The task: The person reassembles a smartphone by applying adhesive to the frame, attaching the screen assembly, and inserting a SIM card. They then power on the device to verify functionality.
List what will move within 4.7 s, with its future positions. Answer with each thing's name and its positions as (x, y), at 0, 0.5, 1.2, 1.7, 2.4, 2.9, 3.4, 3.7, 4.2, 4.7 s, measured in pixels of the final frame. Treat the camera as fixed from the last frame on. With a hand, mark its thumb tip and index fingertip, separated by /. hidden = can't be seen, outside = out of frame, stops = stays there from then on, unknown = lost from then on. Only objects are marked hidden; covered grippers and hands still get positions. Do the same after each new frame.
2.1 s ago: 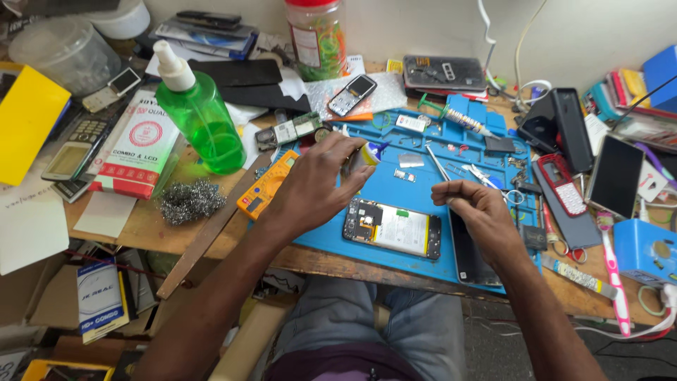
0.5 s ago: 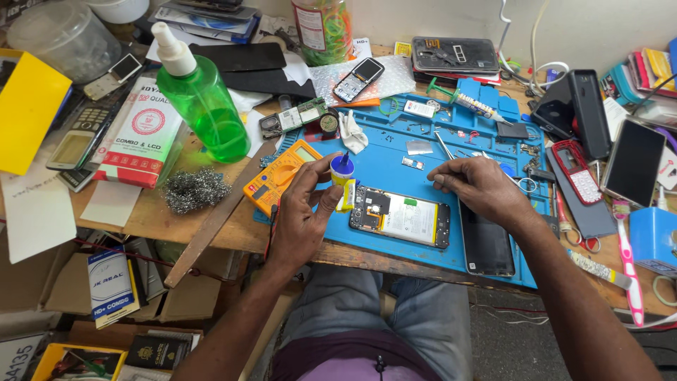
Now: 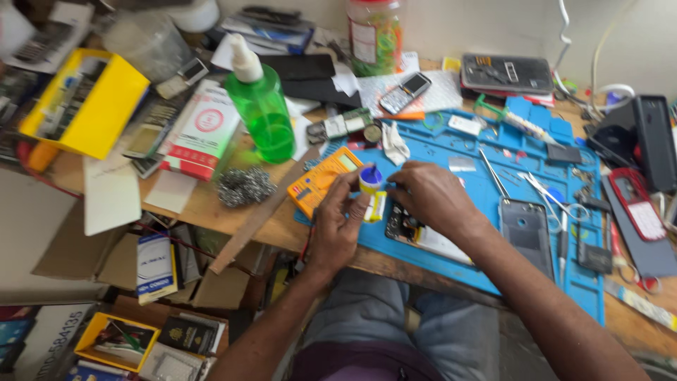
yellow glue tube with blue nozzle: (372, 195) (381, 198) (387, 200) (387, 202) (389, 203) (390, 203) (389, 204) (389, 203) (389, 205) (392, 210)
small blue glue cap: hidden (422, 161) (410, 170) (410, 172) (399, 182) (416, 176) (415, 176) (415, 175) (414, 181) (407, 203)
left hand: (369, 195)/(369, 170) (382, 204)/(382, 174) (388, 209)/(386, 179) (388, 209)/(388, 179) (390, 212)/(390, 183) (391, 213)/(392, 184) (391, 213)/(392, 185) (390, 213)/(391, 185) (391, 214)/(391, 184) (396, 224)/(393, 189)
right hand: (394, 191)/(394, 184) (434, 156)/(424, 150) (421, 166)/(413, 161) (421, 167)/(413, 162) (416, 181)/(410, 171) (427, 173)/(422, 165) (426, 174)/(421, 166) (427, 174)/(422, 166) (424, 178)/(421, 170) (412, 201)/(431, 202)

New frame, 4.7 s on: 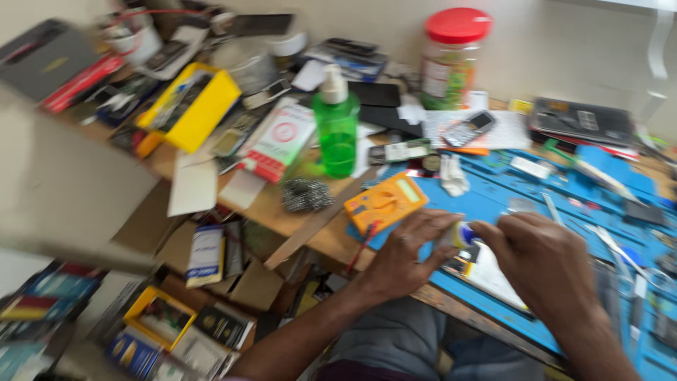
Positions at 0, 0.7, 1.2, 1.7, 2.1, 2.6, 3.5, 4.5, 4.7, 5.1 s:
yellow glue tube with blue nozzle: (455, 236) (436, 241) (329, 184) (322, 175) stops
small blue glue cap: (469, 233) (458, 245) (347, 189) (350, 184) stops
opened smartphone body: (490, 275) (490, 275) (490, 275) (490, 275) (490, 275) (490, 275) (490, 275) (502, 277) (505, 276) (528, 254)
metal tweezers: (552, 207) (552, 207) (574, 224) (628, 222) (607, 247) (598, 237) (590, 236) (600, 240) (613, 244) (645, 246)
left hand: (455, 251)/(458, 216) (424, 261)/(432, 221) (331, 196)/(339, 170) (454, 277)/(468, 246) (472, 272)/(485, 242) (469, 270)/(483, 238) (463, 280)/(479, 238) (462, 282)/(478, 242) (465, 280)/(479, 242) (488, 238)/(487, 225)
right hand: (476, 231)/(496, 236) (463, 254)/(468, 246) (578, 246)/(588, 242) (616, 227)/(634, 206) (581, 254)/(597, 246) (576, 247)/(588, 240) (572, 245)/(583, 236) (579, 247)/(593, 239) (594, 249)/(611, 240) (613, 246)/(640, 243)

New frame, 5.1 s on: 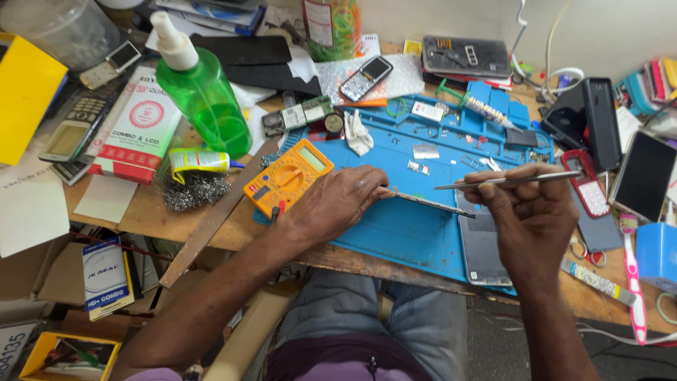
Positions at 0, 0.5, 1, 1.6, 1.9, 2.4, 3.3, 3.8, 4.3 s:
metal tweezers: (508, 181) (472, 183) (469, 183) (469, 182) (476, 182) (471, 187) (470, 186) (470, 185) (552, 151)
left hand: (386, 197)/(383, 184) (389, 193)/(394, 174) (389, 192)/(393, 175) (388, 192)/(393, 175) (388, 193)/(393, 175) (386, 190)/(391, 176) (387, 190)/(390, 175) (388, 190)/(390, 175) (379, 191)/(379, 175)
right hand: (486, 182)/(505, 175) (456, 186)/(473, 174) (454, 186)/(470, 174) (453, 187)/(470, 175) (459, 185)/(477, 174) (454, 187)/(474, 181) (455, 187)/(472, 180) (455, 186)/(473, 179) (540, 173)/(558, 147)

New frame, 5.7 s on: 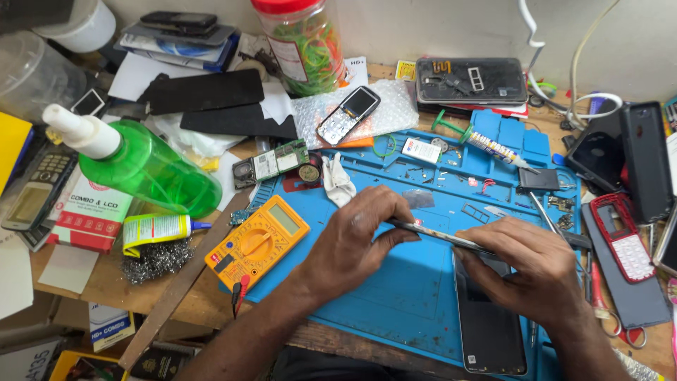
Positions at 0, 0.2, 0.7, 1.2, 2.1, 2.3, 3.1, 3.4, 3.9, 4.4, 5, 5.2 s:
opened smartphone body: (444, 237) (418, 239) (402, 256) stops
left hand: (414, 240)/(405, 223) (392, 230)/(383, 211) (373, 243)/(368, 221) stops
right hand: (460, 252)/(465, 234) (435, 261)/(437, 237) (423, 243)/(422, 233) (401, 231)/(405, 232) stops

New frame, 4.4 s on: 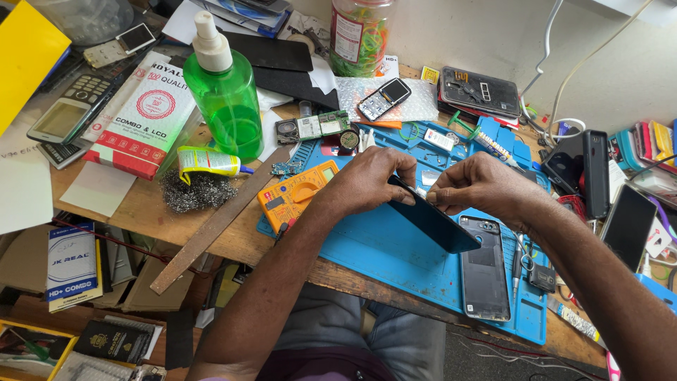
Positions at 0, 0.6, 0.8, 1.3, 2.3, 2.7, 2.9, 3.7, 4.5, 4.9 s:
opened smartphone body: (433, 218) (433, 218) (432, 218) (433, 218) (433, 218) (432, 217) (431, 216) (435, 223) (420, 247) (418, 248)
left hand: (410, 205)/(406, 188) (411, 205)/(406, 187) (410, 205)/(406, 188) (411, 205)/(406, 187) (409, 205)/(405, 187) (409, 205)/(405, 188) (408, 203)/(405, 185) (418, 211)/(421, 174) (415, 203)/(420, 187) (420, 206)/(424, 191)
right hand: (430, 197)/(432, 204) (431, 197)/(432, 203) (431, 197)/(432, 203) (431, 198)/(433, 204) (432, 198)/(431, 202) (432, 198)/(430, 202) (445, 204)/(441, 198) (452, 247)/(457, 231) (440, 237)/(431, 231) (437, 235)/(430, 233)

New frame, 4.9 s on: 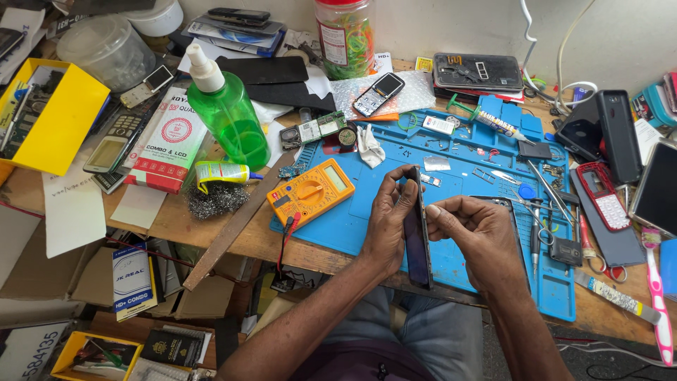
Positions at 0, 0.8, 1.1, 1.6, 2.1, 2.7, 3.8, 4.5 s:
phone back cover: (510, 238) (510, 238) hidden hidden hidden hidden (496, 244) (519, 219)
left hand: (411, 186)/(418, 173) (414, 187)/(418, 174) (414, 188)/(419, 173) (416, 188)/(420, 174) (416, 189)/(420, 175) (416, 188)/(421, 173) (367, 186)/(404, 168) (367, 191)/(403, 170)
right hand: (433, 212)/(428, 211) (433, 211)/(430, 215) (433, 211)/(429, 215) (435, 211)/(431, 214) (434, 212)/(432, 214) (440, 211)/(433, 214) (491, 270)/(514, 248) (557, 249)/(514, 213)

